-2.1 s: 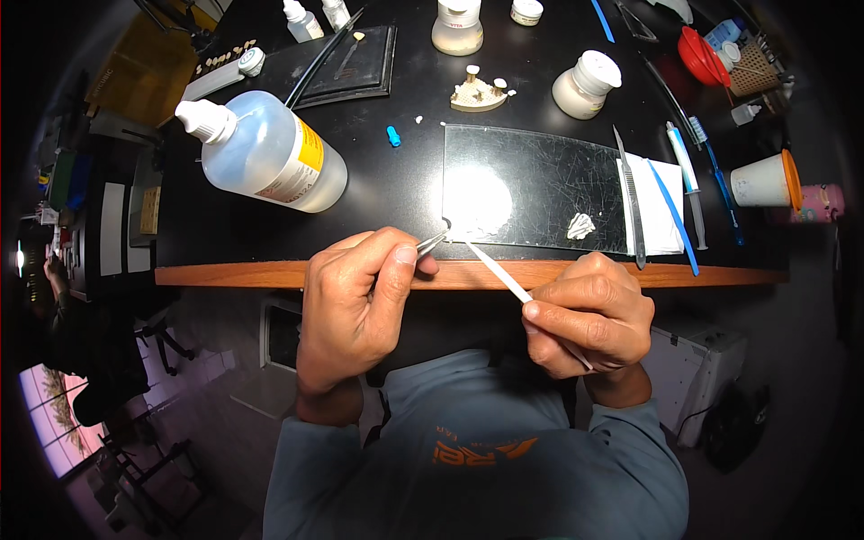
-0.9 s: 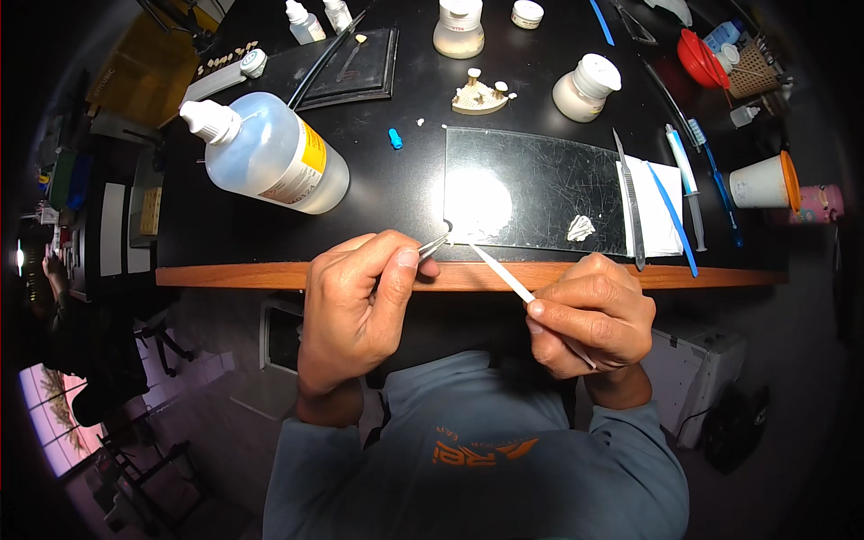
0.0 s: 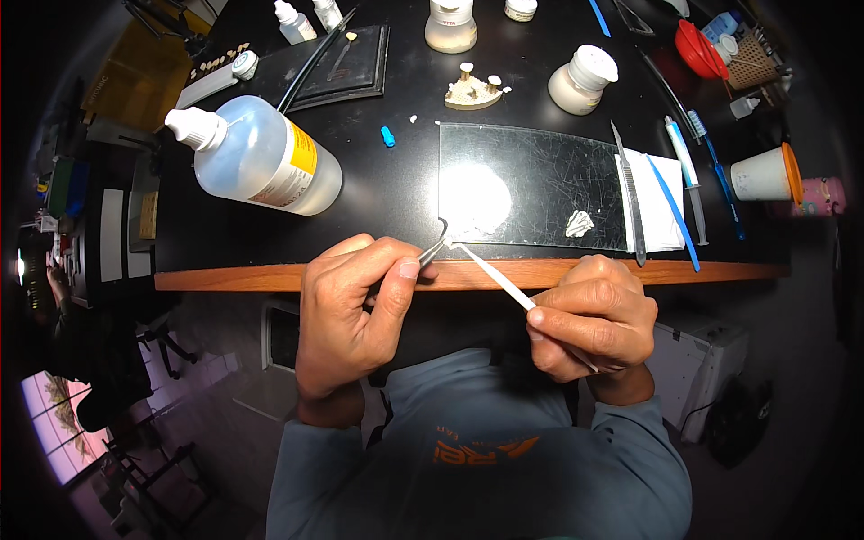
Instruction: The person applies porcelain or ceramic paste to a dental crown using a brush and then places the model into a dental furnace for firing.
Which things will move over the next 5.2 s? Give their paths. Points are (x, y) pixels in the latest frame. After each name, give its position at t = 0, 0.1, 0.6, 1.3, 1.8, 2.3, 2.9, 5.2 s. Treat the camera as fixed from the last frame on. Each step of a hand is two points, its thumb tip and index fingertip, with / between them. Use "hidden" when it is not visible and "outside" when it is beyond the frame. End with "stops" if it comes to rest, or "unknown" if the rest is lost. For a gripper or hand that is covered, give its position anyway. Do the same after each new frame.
metal locking tweezers: (427, 255) (426, 257) (426, 258) (393, 249) (387, 242) (402, 247) (420, 252) (431, 245)
small white dental crown: (450, 243) (449, 242) (447, 243) (403, 212) (388, 206) (413, 219) (435, 233) (458, 235)
thin white dental sculpting tool: (527, 302) (525, 302) (529, 296) (549, 295) (555, 289) (551, 285) (551, 285) (519, 298)
left hand: (414, 257)/(420, 275) (414, 258)/(420, 273) (411, 260)/(420, 274) (400, 282)/(438, 280) (394, 258)/(412, 224) (407, 260)/(413, 212) (419, 265)/(420, 222) (428, 257)/(429, 221)
right hand: (531, 312)/(528, 314) (529, 310)/(525, 311) (532, 305)/(527, 303) (548, 299)/(546, 297) (551, 293)/(553, 287) (546, 287)/(544, 278) (554, 293)/(553, 288) (506, 317)/(509, 307)

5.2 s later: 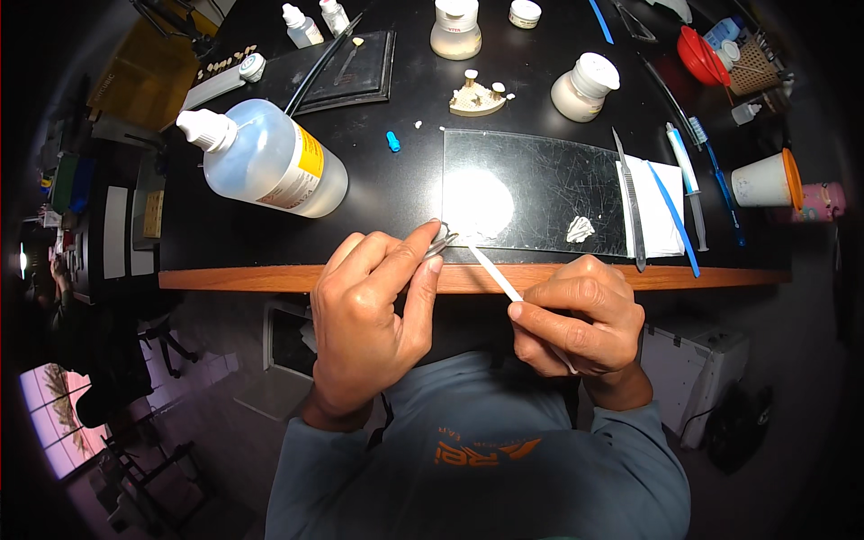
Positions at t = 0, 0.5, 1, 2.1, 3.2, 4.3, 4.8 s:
metal locking tweezers: (435, 248) (434, 247) (434, 249) (383, 255) (369, 304) (446, 330) (509, 346)
small white dental crown: (460, 239) (459, 239) (459, 239) (381, 225) (375, 280) (439, 298) (513, 298)
thin white dental sculpting tool: (520, 301) (526, 297) (520, 303) (557, 294) (635, 218) (615, 207) (615, 207)
left hand: (431, 260)/(432, 225) (428, 258)/(430, 224) (427, 257)/(429, 224) (391, 260)/(411, 237) (367, 310)/(388, 285) (437, 352)/(468, 304) (526, 375)/(514, 309)
right hand: (507, 320)/(510, 310) (519, 310)/(518, 306) (510, 318)/(511, 312) (552, 297)/(551, 293) (641, 229)/(640, 210) (582, 284)/(583, 270) (501, 370)/(492, 352)

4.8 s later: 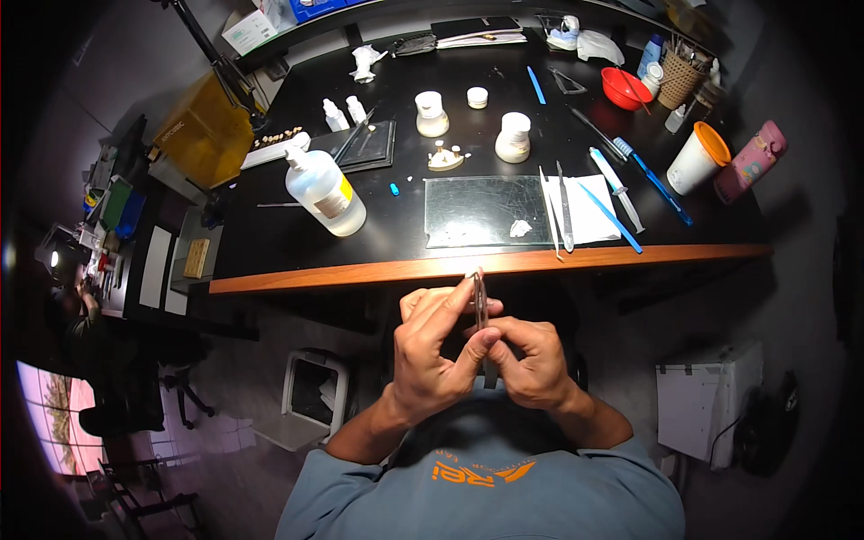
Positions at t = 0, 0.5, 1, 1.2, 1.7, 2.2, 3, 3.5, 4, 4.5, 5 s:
metal locking tweezers: (481, 308) (653, 223) (671, 199) (674, 201) (674, 204) (664, 204) (664, 210) (682, 242) (642, 276) (584, 299) (574, 299)
small white dental crown: (478, 270) (670, 177) (688, 156) (690, 163) (690, 167) (677, 163) (677, 168) (708, 200) (665, 236) (589, 264) (577, 264)
large squeeze bottle with yellow label: (325, 192) (331, 188) (409, 56) (425, 60) (428, 67) stops
cream ceramic firing tray with pegs: (445, 159) (445, 159) (445, 159) (445, 159) (445, 159) (451, 159) (395, 186) (383, 220) stops
left hand: (491, 320)/(474, 267) (355, 185)/(307, 147) (416, 46)/(383, 24) (437, 57)/(400, 32) (379, 85)/(369, 55) (430, 172)/(448, 109) (390, 206)/(364, 143) (384, 238)/(349, 194) (370, 242)/(361, 227) (369, 236)/(365, 224) (374, 235)/(372, 227)
right hand: (480, 339)/(473, 326) (641, 247)/(624, 247) (660, 218)/(644, 213) (660, 221)/(645, 216) (660, 222)/(646, 218) (652, 224)/(638, 221) (654, 229)/(642, 225) (667, 263)/(649, 253) (623, 299)/(609, 291) (572, 322)/(559, 319) (563, 325)/(551, 323)

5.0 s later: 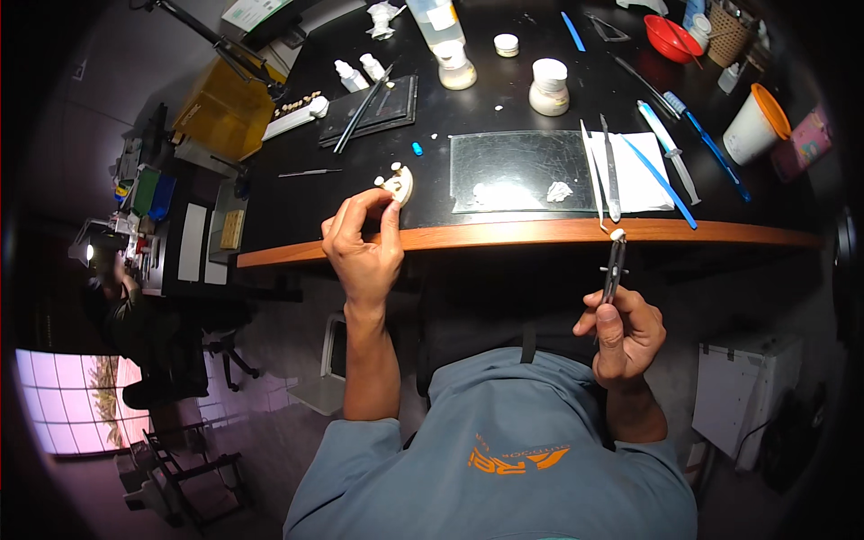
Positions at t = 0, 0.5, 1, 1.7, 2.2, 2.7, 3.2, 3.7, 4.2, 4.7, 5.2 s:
metal locking tweezers: (613, 275) (591, 264) (501, 284) (325, 210) (377, 165) (377, 165) (384, 159) stops
small white dental crown: (617, 234) (588, 219) (488, 237) (319, 172) (388, 123) (392, 124) stops
white and blue paste syringe: (667, 144) (667, 144) (667, 144) (667, 144) (672, 127) (520, 190) (441, 201) (434, 198) stops
left hand: (391, 202)/(387, 195) (385, 213)/(391, 198) (456, 290)/(475, 252) (354, 226)/(351, 220) (405, 212)/(390, 180) (411, 203)/(376, 193) (416, 192)/(377, 190) stops
right hand: (599, 305)/(586, 301) (582, 298)/(566, 294) (511, 313)/(490, 316) (695, 144)/(700, 117) (686, 143)/(695, 137) (585, 209)/(584, 177) (497, 204)/(492, 184) (492, 199)/(488, 180) stops

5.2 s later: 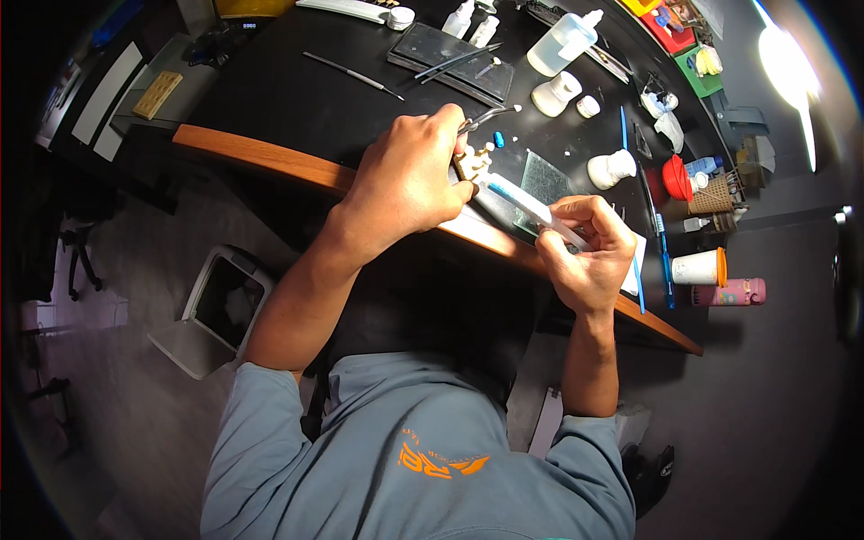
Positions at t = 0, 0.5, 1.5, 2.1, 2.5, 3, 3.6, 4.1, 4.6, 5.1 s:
metal locking tweezers: (468, 127) (468, 126) (471, 127) (458, 121) (452, 116) (446, 121) (425, 114) (498, 293) (515, 327) (512, 334)
small white dental crown: (517, 108) (516, 107) (520, 110) (499, 103) (488, 98) (491, 100) (468, 85) (500, 261) (545, 291) (536, 298)
cream ceramic firing tray with pegs: (473, 163) (473, 163) (475, 165) (472, 160) (469, 159) (465, 162) (457, 159) (495, 171) (495, 171) (467, 161)
white and blue paste syringe: (528, 205) (529, 205) (530, 207) (523, 208) (521, 217) (577, 239) (649, 251) (656, 274) stops
left hand: (467, 173)/(443, 149) (468, 173)/(444, 150) (471, 175)/(449, 148) (462, 177)/(438, 148) (452, 173)/(431, 146) (459, 176)/(431, 146) (451, 174)/(426, 136) (507, 305)/(502, 315) (471, 283)/(480, 200) (438, 171)/(484, 88)
right hand: (548, 228)/(555, 214) (549, 229)/(556, 213) (551, 229)/(559, 214) (531, 229)/(547, 221) (526, 234)/(540, 225) (581, 261)/(594, 249) (642, 261)/(654, 258) (554, 321)/(573, 304) (493, 346)/(488, 332) (495, 351)/(490, 343)

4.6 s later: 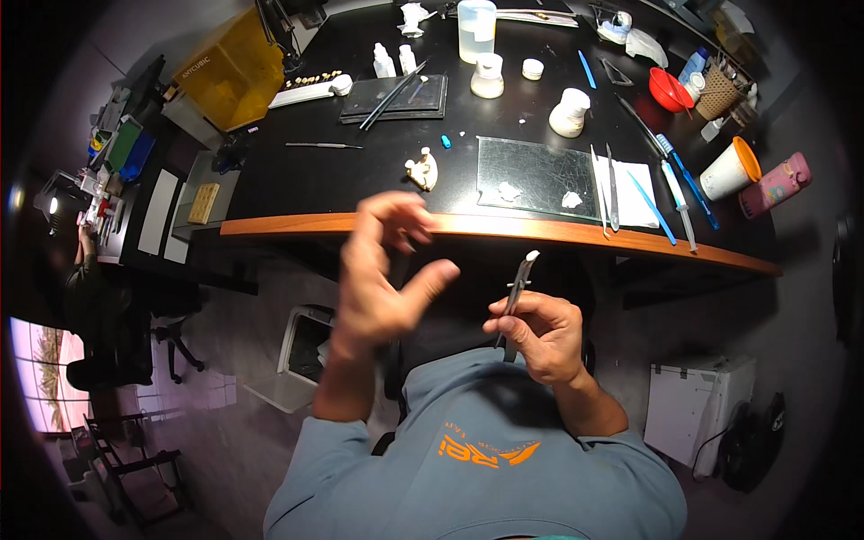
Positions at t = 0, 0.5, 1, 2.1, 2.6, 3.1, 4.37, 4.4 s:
metal locking tweezers: (514, 297) (522, 306) (522, 297) (504, 272) (502, 271) (505, 272) (519, 276) (519, 276)
small white dental crown: (533, 254) (535, 264) (521, 253) (485, 245) (483, 245) (487, 248) (501, 255) (501, 255)
cream ceramic firing tray with pegs: (423, 171) (423, 172) (424, 189) (473, 252) (470, 251) (471, 256) (487, 261) (487, 261)
left hand: (448, 267)/(420, 198) (410, 189)/(416, 107) (424, 206)/(404, 112) (471, 261)/(438, 148) (469, 262)/(430, 152) (468, 267)/(410, 164) (490, 274)/(434, 172) unknown
right hand: (495, 320)/(490, 308) (508, 326)/(502, 319) (519, 307)/(504, 303) (498, 280)/(497, 285) (497, 280)/(496, 286) (499, 275)/(497, 288) (512, 276)/(511, 300) (512, 276)/(511, 300)

